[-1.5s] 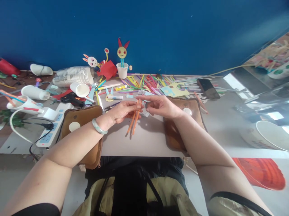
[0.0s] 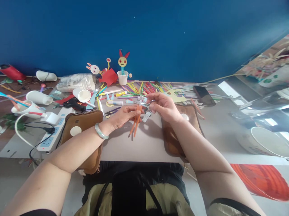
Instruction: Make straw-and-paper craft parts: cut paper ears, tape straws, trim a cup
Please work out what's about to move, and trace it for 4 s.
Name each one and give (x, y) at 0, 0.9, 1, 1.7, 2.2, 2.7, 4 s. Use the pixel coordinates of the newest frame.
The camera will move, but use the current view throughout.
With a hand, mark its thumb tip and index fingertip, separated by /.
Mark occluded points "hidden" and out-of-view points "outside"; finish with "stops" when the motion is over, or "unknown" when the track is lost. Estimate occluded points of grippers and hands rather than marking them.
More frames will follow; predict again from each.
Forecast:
orange and white straw bundle: (137, 120) (138, 130) (138, 129) (137, 125) (135, 118) (131, 112) (126, 118)
clear tape roll: (146, 116) (151, 121) (148, 118) (141, 121) (151, 123) (133, 129) (139, 124)
left hand: (143, 111)/(144, 112) (145, 125)/(146, 127) (145, 123)/(147, 124) (143, 116)/(145, 117) (142, 108)/(143, 110) (135, 99)/(136, 101) (137, 110)/(136, 112)
right hand: (149, 105)/(148, 97) (157, 102)/(155, 91) (159, 99)/(158, 88) (170, 90)/(172, 79) (152, 101)/(154, 94) (143, 107)/(144, 105) (138, 130)/(133, 122)

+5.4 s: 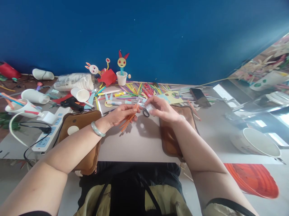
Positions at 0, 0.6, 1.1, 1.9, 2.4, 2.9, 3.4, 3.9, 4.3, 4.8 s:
clear tape roll: (151, 109) (153, 107) (154, 107) hidden hidden (156, 117) (156, 119) (153, 122) (152, 124) (150, 124)
right hand: (149, 111)/(147, 105) (153, 110)/(149, 103) (145, 107)/(148, 105) (143, 107)/(145, 106) (143, 107)/(146, 107) (143, 110)/(148, 110) (143, 110)/(150, 110) (138, 111)/(146, 114) stops

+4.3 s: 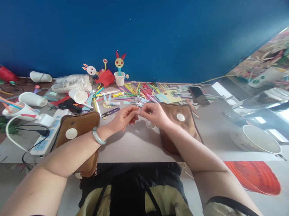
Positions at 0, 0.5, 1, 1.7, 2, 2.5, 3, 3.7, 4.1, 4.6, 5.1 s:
orange and white straw bundle: (129, 119) (132, 116) (133, 116) (133, 115) (133, 113) (132, 113) (132, 113) (130, 118) (129, 120) stops
clear tape roll: (150, 124) (149, 123) (149, 124) (147, 125) (146, 125) (144, 125) (145, 124) stops
left hand: (139, 110)/(138, 115) (139, 111)/(138, 116) (139, 112)/(138, 118) (137, 114)/(138, 117) (137, 114)/(136, 106) (137, 114)/(135, 108) (136, 110)/(137, 108) (136, 107)/(135, 110) stops
right hand: (135, 111)/(145, 115) (135, 110)/(144, 114) (135, 110)/(147, 114) (134, 108)/(142, 117) (134, 107)/(142, 116) (133, 109)/(142, 116) (137, 111)/(143, 114) (138, 109)/(140, 104) (139, 109)/(136, 106) (139, 109)/(137, 107) (136, 109)/(139, 106)

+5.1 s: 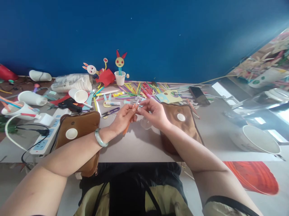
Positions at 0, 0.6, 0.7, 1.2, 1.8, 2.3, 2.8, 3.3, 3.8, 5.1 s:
orange and white straw bundle: (130, 121) (130, 121) (130, 121) (129, 121) (132, 120) (133, 119) (134, 125) (132, 121) (132, 120) (133, 123)
left hand: (138, 108)/(137, 110) (138, 108)/(137, 110) (138, 108)/(138, 109) (139, 107)/(138, 110) (139, 109)/(138, 111) (141, 112)/(136, 112) (142, 117)/(141, 118) (143, 117)/(139, 115) (141, 111)/(137, 112) (140, 111)/(139, 113)
right hand: (137, 109)/(139, 105) (139, 108)/(142, 109) (140, 107)/(143, 109) (139, 108)/(142, 110) (141, 108)/(142, 108) (141, 111)/(141, 106) (143, 117)/(143, 114) (138, 112)/(141, 112) (138, 114)/(141, 111) (138, 111)/(139, 111)

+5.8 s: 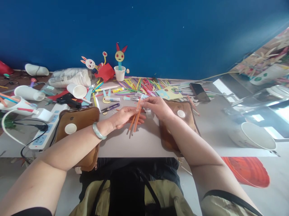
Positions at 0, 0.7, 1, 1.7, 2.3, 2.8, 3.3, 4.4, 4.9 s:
left hand: (142, 108)/(143, 113) (142, 111)/(143, 120) (143, 112)/(144, 121) (144, 112)/(143, 120) (141, 107)/(138, 111) (142, 110)/(137, 114) (142, 109)/(138, 109) (142, 111)/(139, 113) (141, 111)/(139, 115)
right hand: (139, 102)/(140, 105) (139, 102)/(142, 105) (139, 101)/(143, 105) (139, 102)/(141, 104) (138, 107)/(139, 106) (138, 106)/(139, 105) (139, 104)/(139, 105) (138, 107)/(138, 108) (138, 108)/(140, 108)

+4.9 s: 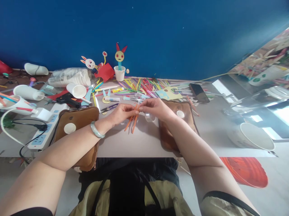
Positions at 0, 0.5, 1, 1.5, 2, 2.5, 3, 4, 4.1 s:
clear tape roll: (150, 117) (147, 116) (144, 118) (144, 118) (148, 116) (149, 112) (148, 113) (145, 116) (146, 116)
left hand: (141, 111)/(138, 115) (140, 109)/(138, 110) (140, 110)/(138, 110) (140, 109)/(137, 113) (140, 107)/(138, 112) (140, 109)/(139, 113) (140, 107)/(141, 108) (136, 107)/(134, 107) (136, 107)/(135, 107)
right hand: (138, 108)/(139, 108) (137, 112)/(141, 105) (135, 114)/(137, 116) (134, 112)/(139, 115) (137, 111)/(140, 111) (141, 105)/(145, 108) (139, 106)/(144, 109) (138, 109)/(141, 109) (138, 108)/(140, 109)

